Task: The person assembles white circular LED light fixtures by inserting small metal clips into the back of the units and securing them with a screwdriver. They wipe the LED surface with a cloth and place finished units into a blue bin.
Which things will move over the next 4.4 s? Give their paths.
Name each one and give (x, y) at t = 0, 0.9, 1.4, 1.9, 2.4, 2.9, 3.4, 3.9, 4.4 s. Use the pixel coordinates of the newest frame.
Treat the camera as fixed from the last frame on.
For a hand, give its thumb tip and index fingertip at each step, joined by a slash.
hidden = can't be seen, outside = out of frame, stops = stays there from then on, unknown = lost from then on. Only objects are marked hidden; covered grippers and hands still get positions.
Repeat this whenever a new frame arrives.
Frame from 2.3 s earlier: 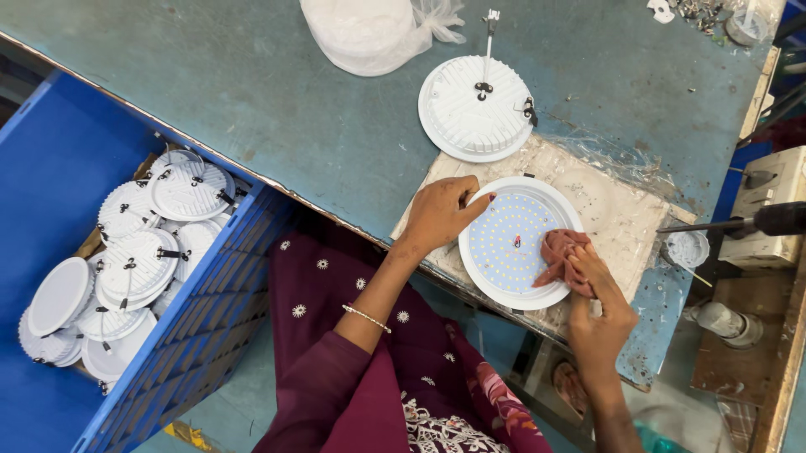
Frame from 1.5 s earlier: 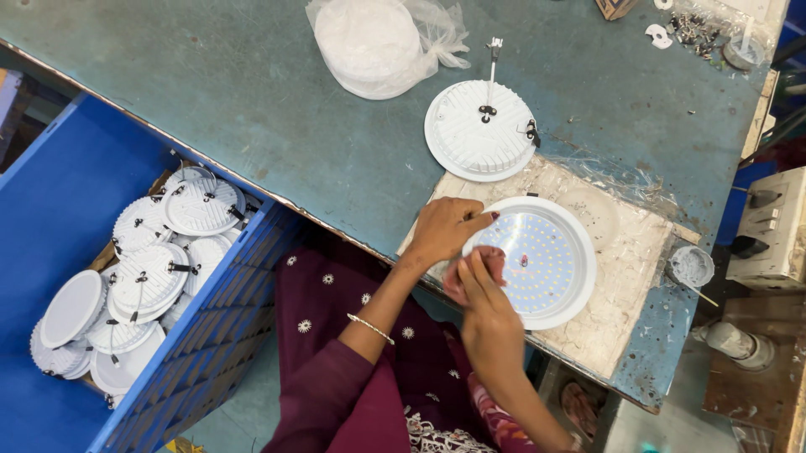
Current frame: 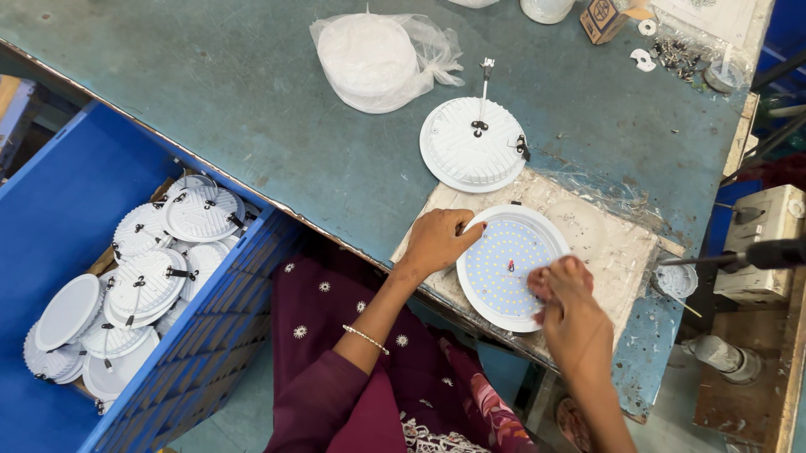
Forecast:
reddish-brown wiping cloth: (558, 279) (515, 265) (540, 276) (506, 251) (466, 272) (463, 282) (427, 284) (451, 289) (511, 294)
left hand: (483, 227)/(459, 241) (482, 220)/(466, 229) (429, 178)/(450, 187) (377, 195)/(429, 163) (410, 242)/(463, 207) (450, 318)/(479, 247) (359, 233)/(410, 200) (429, 308)/(455, 231) (360, 246)/(418, 203)
right hand: (552, 295)/(546, 277) (517, 259)/(514, 245) (549, 274)/(547, 257) (502, 268)/(515, 233) (461, 281)/(457, 260) (453, 276)/(446, 271) (430, 298)/(428, 268) (447, 287)/(445, 272) (531, 280)/(506, 256)

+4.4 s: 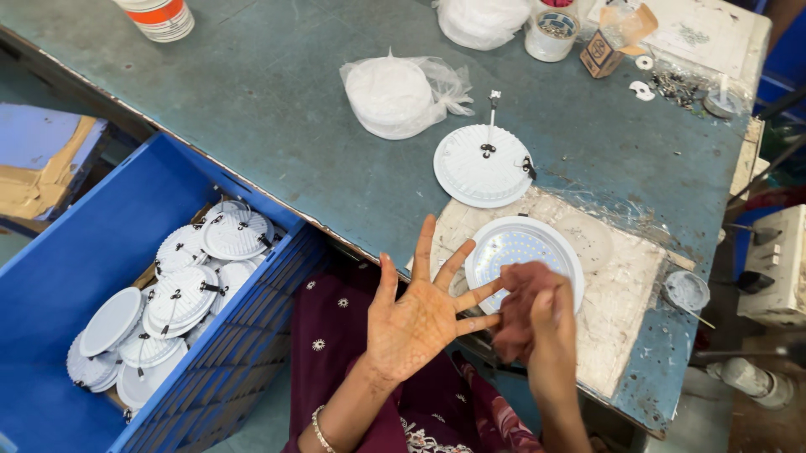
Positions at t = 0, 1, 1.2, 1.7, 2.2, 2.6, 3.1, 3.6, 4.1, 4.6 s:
reddish-brown wiping cloth: (523, 306) (521, 293) (520, 304) (419, 301) (445, 314) (429, 334) (455, 298) (555, 280) (451, 293) (481, 313)
left hand: (378, 253)/(432, 217) (394, 316)/(470, 230) (394, 317)/(458, 224) (377, 279)/(428, 219) (371, 280)/(444, 215) (440, 290)/(473, 224) (496, 325)/(484, 259) (386, 237)/(447, 209) (404, 284)/(427, 217) (376, 267)/(446, 215)
right hand: (541, 291)/(517, 271) (532, 278)/(529, 270) (529, 290)/(521, 276) (409, 315)/(418, 293) (422, 317)/(434, 310) (441, 316)/(436, 320) (431, 290)/(450, 323) (595, 252)/(569, 256) (464, 273)/(464, 235) (476, 303)/(471, 313)

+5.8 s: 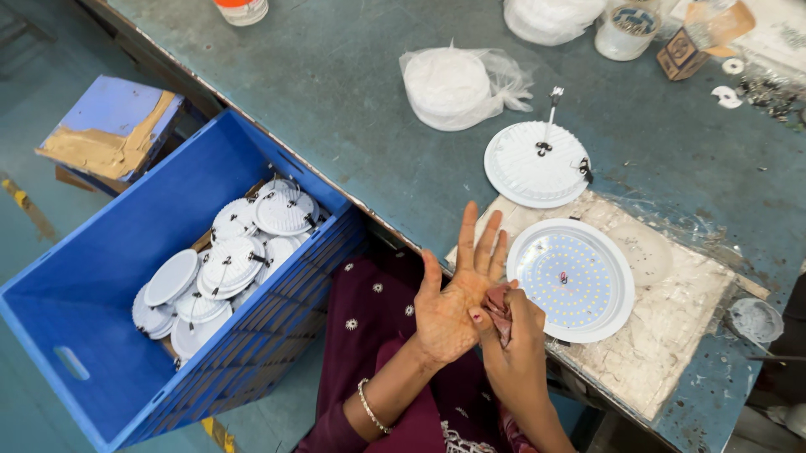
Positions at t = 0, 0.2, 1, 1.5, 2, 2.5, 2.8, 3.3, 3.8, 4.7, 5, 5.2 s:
reddish-brown wiping cloth: (499, 311) (500, 314) (520, 315) (460, 295) (448, 298) (463, 305) (511, 297) (465, 269) (528, 356) (510, 296) (485, 254) (444, 242)
left hand: (415, 251)/(471, 206) (417, 251)/(475, 212) (436, 242)/(484, 214) (462, 287)/(479, 253) (449, 249)/(460, 230) (448, 228)/(466, 275) (511, 283)/(495, 244) (486, 283)/(476, 237) (519, 354)/(532, 317) (517, 306)/(516, 296) (482, 245)/(490, 244) (439, 232)/(457, 236)
right hand: (475, 309)/(493, 297) (474, 309)/(485, 310) (506, 299)/(507, 291) (451, 304)/(458, 296) (441, 313)/(450, 260) (522, 315)/(476, 310) (595, 281)/(506, 239) (603, 286)/(512, 238) (567, 289)/(478, 276) (507, 294)/(460, 283) (550, 290)/(466, 281) (608, 284)/(513, 257)

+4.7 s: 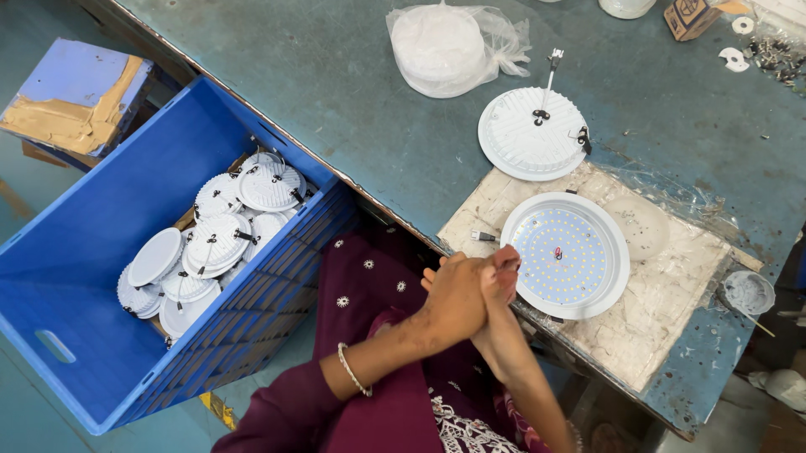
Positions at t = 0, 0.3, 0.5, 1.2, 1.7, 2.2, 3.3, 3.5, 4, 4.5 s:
reddish-brown wiping cloth: (502, 271) (477, 229) (435, 217) (481, 272) (507, 261) (500, 253) (485, 289) (479, 271) (519, 319) (560, 385)
left hand: (509, 281)/(509, 271) (474, 219)/(482, 219) (430, 207)/(448, 211) (511, 278)/(498, 242) (512, 263)/(516, 230) (516, 264)/(518, 260) (495, 286)/(506, 272) (492, 278)/(502, 271) (533, 316)/(547, 307) (581, 411)/(569, 372)
right hand: (499, 269)/(452, 259) (543, 265)/(458, 257) (601, 258)/(506, 232) (499, 366)/(502, 259) (555, 348)/(564, 241) (518, 383)/(454, 301) (588, 363)/(527, 262) (601, 353)/(514, 273) (794, 331)/outside outside

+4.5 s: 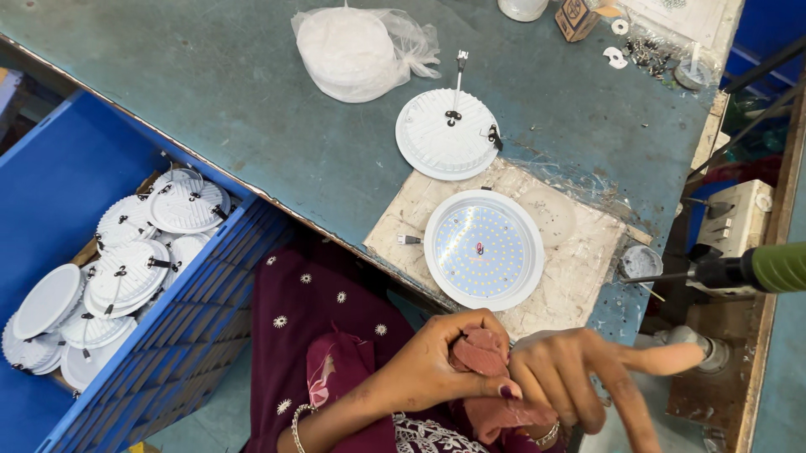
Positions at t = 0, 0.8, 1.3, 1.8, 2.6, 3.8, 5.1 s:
reddish-brown wiping cloth: (491, 375) (461, 327) (431, 338) (455, 356) (464, 360) (462, 364) (456, 325)
left hand: (510, 397)/(499, 360) (482, 318)/(493, 322) (472, 343)/(477, 346) (480, 375)/(476, 375) (478, 388)/(486, 370) (469, 385)/(489, 369) (482, 316)/(479, 334)
right hand: (702, 359)/outside (539, 442)/(438, 414) (440, 432)/(468, 432) (447, 434)/(447, 424) (449, 448)/(442, 434) outside/(439, 441) (458, 439)/(439, 396)

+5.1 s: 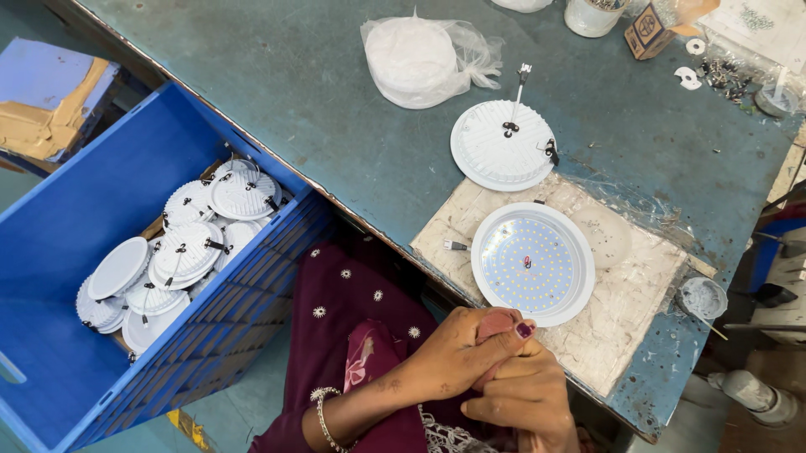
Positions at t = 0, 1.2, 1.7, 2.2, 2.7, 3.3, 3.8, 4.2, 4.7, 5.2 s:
reddish-brown wiping cloth: (496, 337) (476, 335) (462, 343) (460, 350) (463, 351) (470, 279) (654, 163) (612, 161) stops
white round diffuser disc: (409, 55) (409, 55) (409, 55) (409, 55) (409, 55) (409, 55) (409, 55) (409, 55) (413, 59) (522, 194)
left hand: (525, 331)/(518, 349) (487, 350)/(510, 337) (500, 343)/(505, 335) (483, 349)/(499, 344) (499, 355)/(500, 351) (420, 254)/(492, 255) (413, 207)/(415, 176) (431, 179)/(424, 159) (438, 183)/(435, 173) (443, 189)/(445, 169)
right hand: outside/(473, 406) (505, 409)/(485, 398) (575, 430)/(511, 411) (541, 425)/(509, 420) (493, 387)/(509, 387) (477, 317)/(457, 285) (632, 193)/(639, 177) (541, 110)/(539, 97) (470, 86)/(458, 73) (591, 213)/(595, 193)

